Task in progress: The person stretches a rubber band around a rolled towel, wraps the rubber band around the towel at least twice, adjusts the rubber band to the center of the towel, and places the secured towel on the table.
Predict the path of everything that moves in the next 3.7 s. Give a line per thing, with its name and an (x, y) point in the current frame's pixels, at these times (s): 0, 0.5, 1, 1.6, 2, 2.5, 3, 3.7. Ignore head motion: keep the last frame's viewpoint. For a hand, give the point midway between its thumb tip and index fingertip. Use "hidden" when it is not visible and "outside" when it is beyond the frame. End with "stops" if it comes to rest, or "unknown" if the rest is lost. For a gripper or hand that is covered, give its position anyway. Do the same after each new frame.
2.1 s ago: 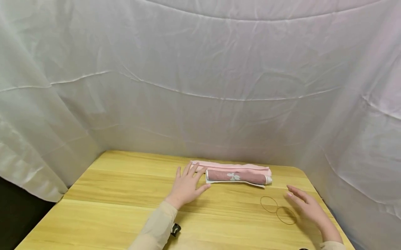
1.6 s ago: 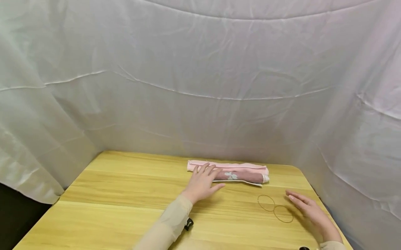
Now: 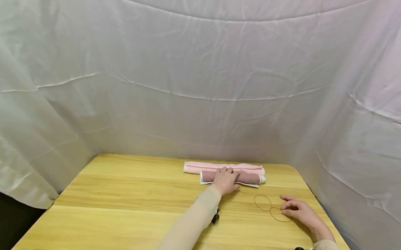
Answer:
mauve rolled towel with white flowers: (232, 178) (232, 178) (232, 181) (227, 182) (223, 182) (221, 181) stops
thin brown rubber band: (280, 213) (280, 214) (281, 214) (281, 215) (282, 212) (285, 207) (291, 198) (275, 194)
left hand: (242, 180) (240, 180) (240, 181) (235, 181) (232, 178) (228, 178) stops
right hand: (282, 209) (283, 210) (283, 210) (283, 208) (286, 204) (290, 197) (291, 191) (280, 186)

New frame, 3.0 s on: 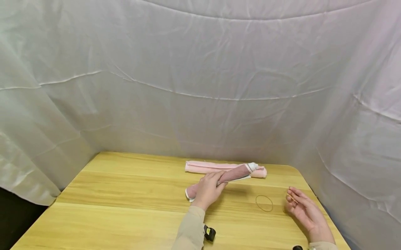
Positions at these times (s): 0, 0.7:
thin brown rubber band: (293, 199) (277, 194)
right hand: (293, 192) (282, 186)

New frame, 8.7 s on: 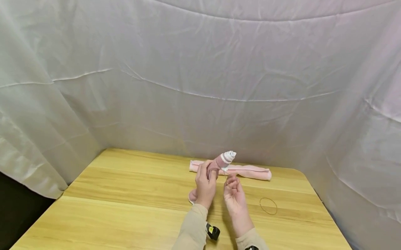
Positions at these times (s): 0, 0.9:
right hand: (237, 176) (243, 169)

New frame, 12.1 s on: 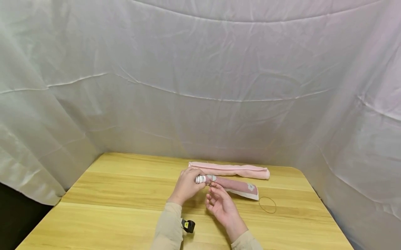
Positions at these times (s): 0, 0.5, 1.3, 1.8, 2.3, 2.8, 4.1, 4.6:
mauve rolled towel with white flowers: (227, 185) (227, 185) (234, 184) (238, 182) (235, 187) (240, 188) (232, 184) (218, 182)
thin brown rubber band: (211, 183) (211, 182) (217, 184) (219, 183) (221, 186) (236, 186) (227, 179) (215, 181)
left hand: (207, 181) (206, 181) (211, 183) (212, 184) (211, 185) (218, 187) (207, 179) (196, 177)
right hand: (214, 186) (214, 184) (220, 186) (222, 186) (229, 186) (242, 184) (230, 179) (219, 181)

